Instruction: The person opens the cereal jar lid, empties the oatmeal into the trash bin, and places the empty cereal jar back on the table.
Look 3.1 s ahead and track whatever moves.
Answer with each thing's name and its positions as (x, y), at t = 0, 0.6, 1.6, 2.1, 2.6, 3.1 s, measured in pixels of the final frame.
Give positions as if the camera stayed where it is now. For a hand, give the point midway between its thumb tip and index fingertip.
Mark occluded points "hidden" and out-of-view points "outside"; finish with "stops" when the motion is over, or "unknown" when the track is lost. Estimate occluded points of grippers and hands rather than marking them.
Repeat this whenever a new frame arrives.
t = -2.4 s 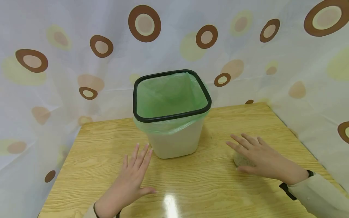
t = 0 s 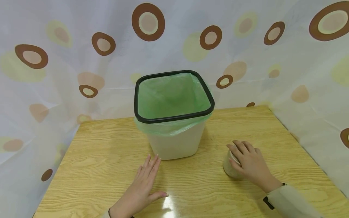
clear jar of oatmeal: (233, 167) (224, 169) (210, 173) (205, 174) (200, 176) (192, 179)
round beige jar lid: (238, 156) (230, 158) (214, 163) (209, 164) (202, 166) (194, 168)
right hand: (229, 150) (220, 152) (205, 158) (201, 159) (194, 162) (185, 165)

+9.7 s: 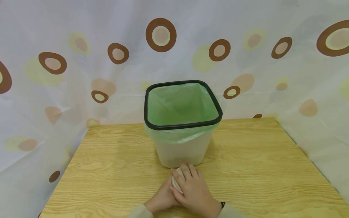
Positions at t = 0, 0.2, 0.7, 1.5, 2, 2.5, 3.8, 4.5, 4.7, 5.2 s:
round beige jar lid: (183, 180) (183, 181) (184, 182) (184, 183) (184, 183) (184, 183) (184, 182) (187, 180) (192, 179) (206, 178)
right hand: (175, 175) (174, 177) (173, 179) (175, 182) (176, 184) (173, 181) (176, 183) (179, 178) (184, 177) (197, 175)

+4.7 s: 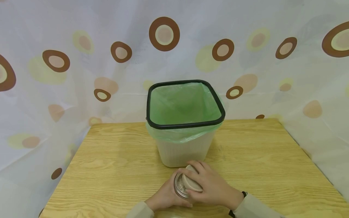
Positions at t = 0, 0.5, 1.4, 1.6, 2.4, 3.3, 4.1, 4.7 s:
round beige jar lid: (194, 179) (207, 178) (215, 181) (215, 182) (214, 184) (213, 187) (213, 190) (214, 192)
right hand: (186, 177) (198, 175) (206, 178) (206, 180) (205, 182) (206, 186) (205, 190) (206, 192)

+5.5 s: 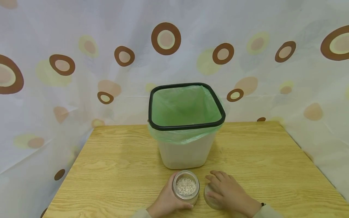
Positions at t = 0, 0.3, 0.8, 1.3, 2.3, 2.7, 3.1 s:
clear jar of oatmeal: (186, 188) (185, 189) (181, 188) (178, 185) (163, 173) (159, 170) (155, 168)
left hand: (191, 184) (190, 184) (187, 183) (184, 181) (170, 168) (166, 164) (162, 161)
right hand: (209, 182) (214, 167) (220, 147) (223, 138) (224, 117) (221, 108) (218, 100)

